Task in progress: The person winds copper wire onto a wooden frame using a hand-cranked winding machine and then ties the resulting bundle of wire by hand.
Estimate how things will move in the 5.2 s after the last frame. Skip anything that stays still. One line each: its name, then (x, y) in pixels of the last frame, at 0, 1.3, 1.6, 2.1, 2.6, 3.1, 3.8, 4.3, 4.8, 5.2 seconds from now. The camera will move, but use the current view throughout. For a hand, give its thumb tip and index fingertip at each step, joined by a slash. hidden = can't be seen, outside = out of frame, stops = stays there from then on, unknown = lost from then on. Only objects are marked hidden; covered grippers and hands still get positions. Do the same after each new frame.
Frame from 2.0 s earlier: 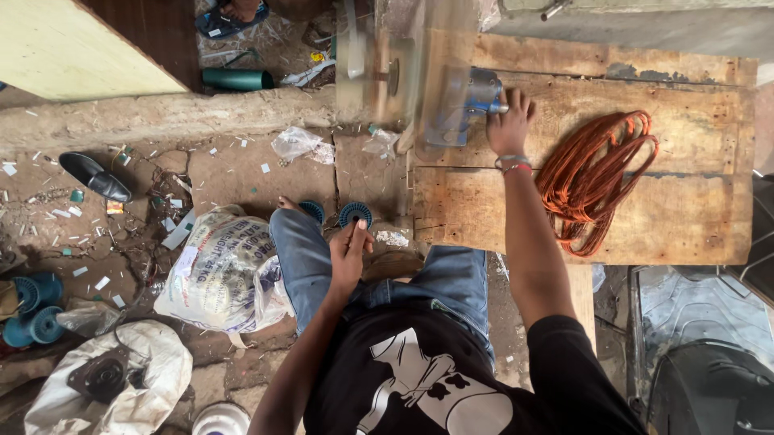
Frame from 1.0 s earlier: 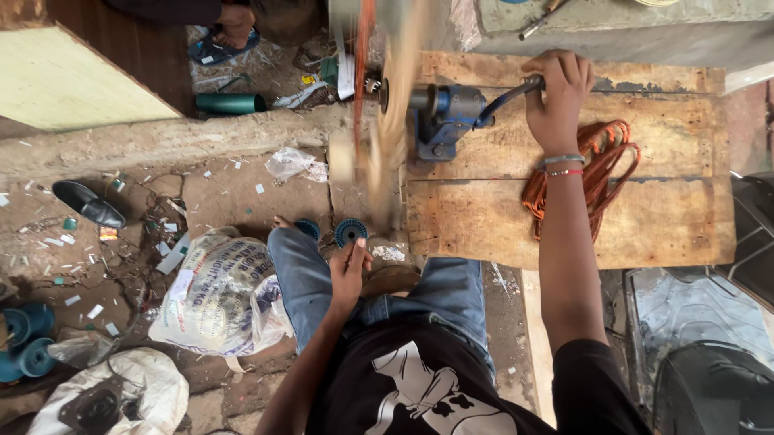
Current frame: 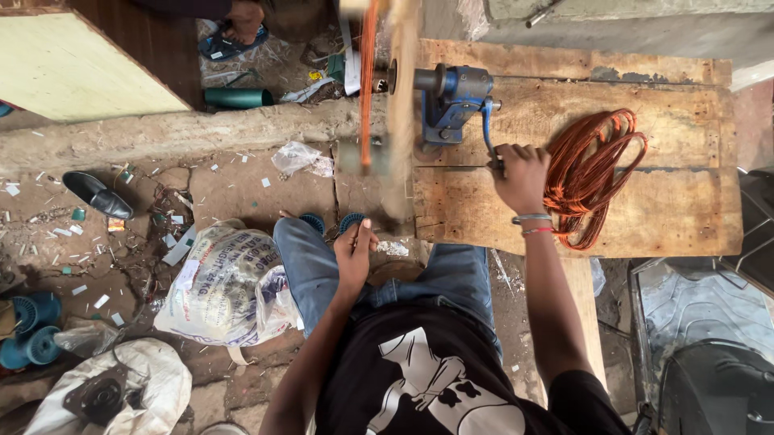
blue crank with black handle: (489, 140) (479, 135) (500, 131) (506, 60) (485, 120) (511, 113) (492, 107) (496, 134) (511, 56) (493, 103)
copper wire coil: (366, 79) (366, 80) (379, 77) (377, 87) (382, 59) (365, 78) (368, 83) (383, 57) (386, 48) (379, 71)
right hand: (489, 160)/(496, 154) (469, 153)/(482, 147) (512, 140)/(513, 136) (510, 57)/(517, 19) (470, 141)/(485, 131) (531, 109)/(523, 104) (476, 118)/(482, 81) (506, 145)/(508, 143) (520, 35)/(522, 17) (477, 112)/(483, 89)

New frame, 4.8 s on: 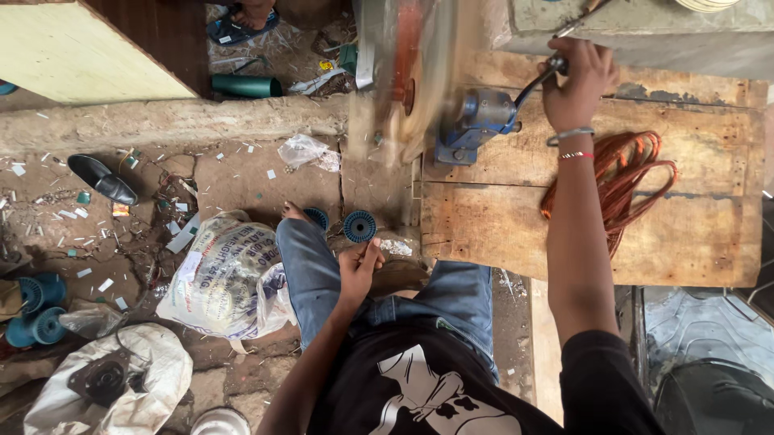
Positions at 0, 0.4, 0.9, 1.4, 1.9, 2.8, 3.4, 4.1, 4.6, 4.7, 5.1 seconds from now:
blue crank with black handle: (536, 85) (511, 126) (517, 166) (533, 85) (499, 140) (527, 80) (496, 158) (522, 76) (497, 141) (497, 160) (542, 136)
copper wire coil: (405, 66) (396, 84) (385, 101) (389, 85) (401, 76) (389, 74) (386, 73) (375, 74) (382, 82) (381, 87) (400, 77)
right hand: (547, 64)/(551, 46) (495, 134)/(503, 111) (530, 179)/(528, 171) (539, 65)/(557, 38) (483, 160)/(502, 142) (537, 72)/(544, 46) (492, 181)/(503, 177) (537, 69)/(534, 44) (481, 164)/(498, 150) (494, 182)/(504, 170) (556, 135)/(561, 117)

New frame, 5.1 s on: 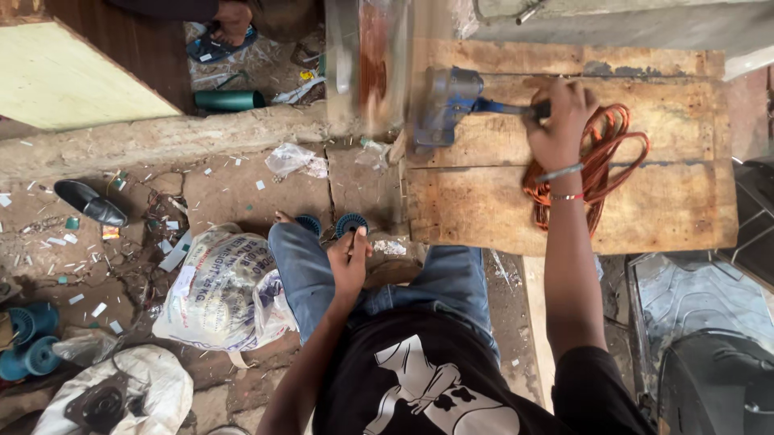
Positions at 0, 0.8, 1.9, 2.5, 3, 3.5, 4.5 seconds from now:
blue crank with black handle: (514, 110) (473, 121) (490, 97) (474, 132) (473, 158) stops
wooden winding frame: (397, 85) (394, 87) (396, 94) (397, 98) (400, 112) (397, 95) (384, 139)
copper wire coil: (373, 66) (364, 78) (367, 83) (366, 83) (372, 114) hidden hidden
left hand: (363, 231)/(368, 249) (364, 229)/(368, 248) (355, 200)/(361, 230) (351, 180)/(354, 201) (369, 130)/(364, 83) (381, 69)/(376, 58) (340, 74)/(350, 59)
right hand: (527, 107)/(529, 89) (459, 152)/(474, 131) (481, 105)/(480, 62) (458, 159)/(476, 133) (431, 117)/(430, 105) unknown

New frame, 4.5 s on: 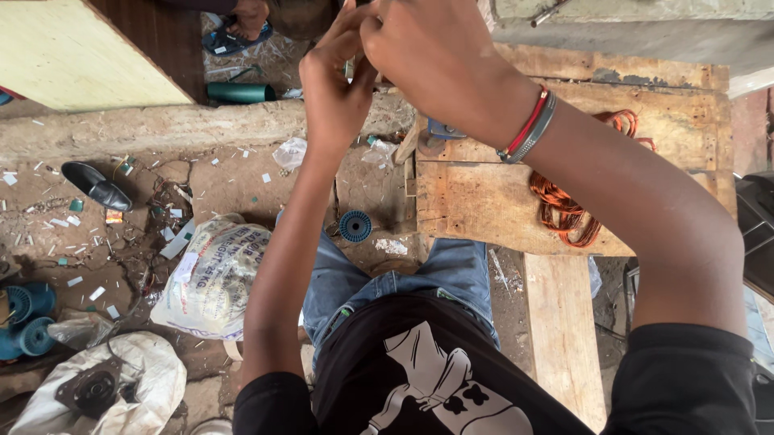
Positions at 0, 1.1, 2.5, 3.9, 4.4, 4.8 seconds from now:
wooden winding frame: (409, 121) (419, 108) (416, 101) (420, 92) (433, 62) (420, 61)
copper wire coil: hidden hidden (398, 85) (390, 83) (399, 55) (386, 38)
left hand: (371, 55)/(383, 40) (370, 73)/(374, 62) (374, 89)/(389, 143) (389, 2)/(395, 44) (427, 7)/(408, 24) outside
right hand: (398, 57)/(392, 31) (401, 71)/(400, 62) (423, 309)/(393, 313) (365, 166)/(389, 116) (396, 125)/(377, 123) (378, 121)/(366, 120)

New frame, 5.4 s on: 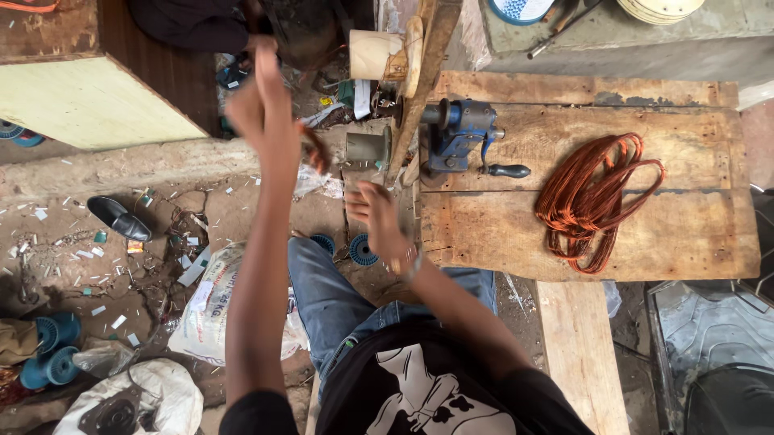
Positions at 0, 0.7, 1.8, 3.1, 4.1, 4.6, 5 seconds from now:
wooden winding frame: (416, 87) (416, 87) (416, 87) (416, 87) (416, 101) (407, 113) (403, 117)
copper wire coil: (311, 145) (401, 258) (394, 244) (387, 242) (603, 195) stops
left hand: (269, 74)/(288, 116) (393, 244)/(395, 244) (385, 225)/(399, 213) (321, 234)/(310, 225) (361, 171)/(350, 147) (373, 226)/(382, 248) (374, 248)/(383, 267)
right hand: (363, 183)/(359, 178) (415, 238)/(409, 235) (416, 221)/(406, 209) (442, 281)/(444, 283) (510, 168)/(515, 159) (483, 148)/(481, 159) (486, 151)/(491, 166)

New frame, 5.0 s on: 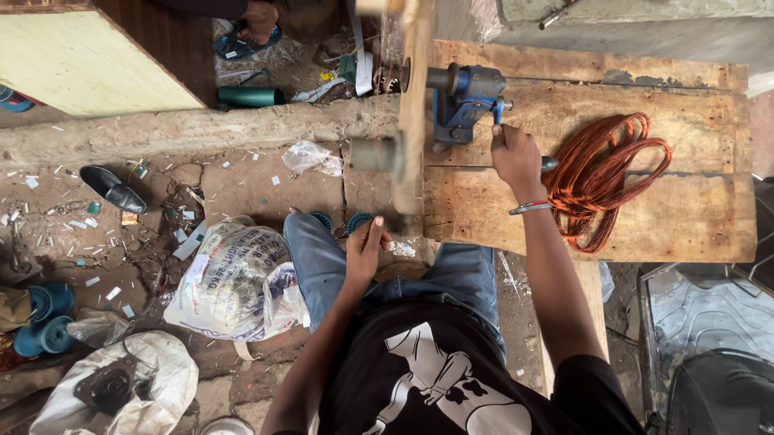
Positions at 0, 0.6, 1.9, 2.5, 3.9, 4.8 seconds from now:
blue crank with black handle: (504, 140) (542, 101) (493, 136) (537, 85) (529, 98) (493, 121)
copper wire coil: hidden hidden (393, 48) (382, 66) (386, 52) (385, 68)
right hand: (494, 125)/(498, 141) (556, 40)/(554, 60) (488, 152)/(498, 150) (548, 69)/(557, 66) (541, 86)/(544, 74) (477, 141)/(495, 126)

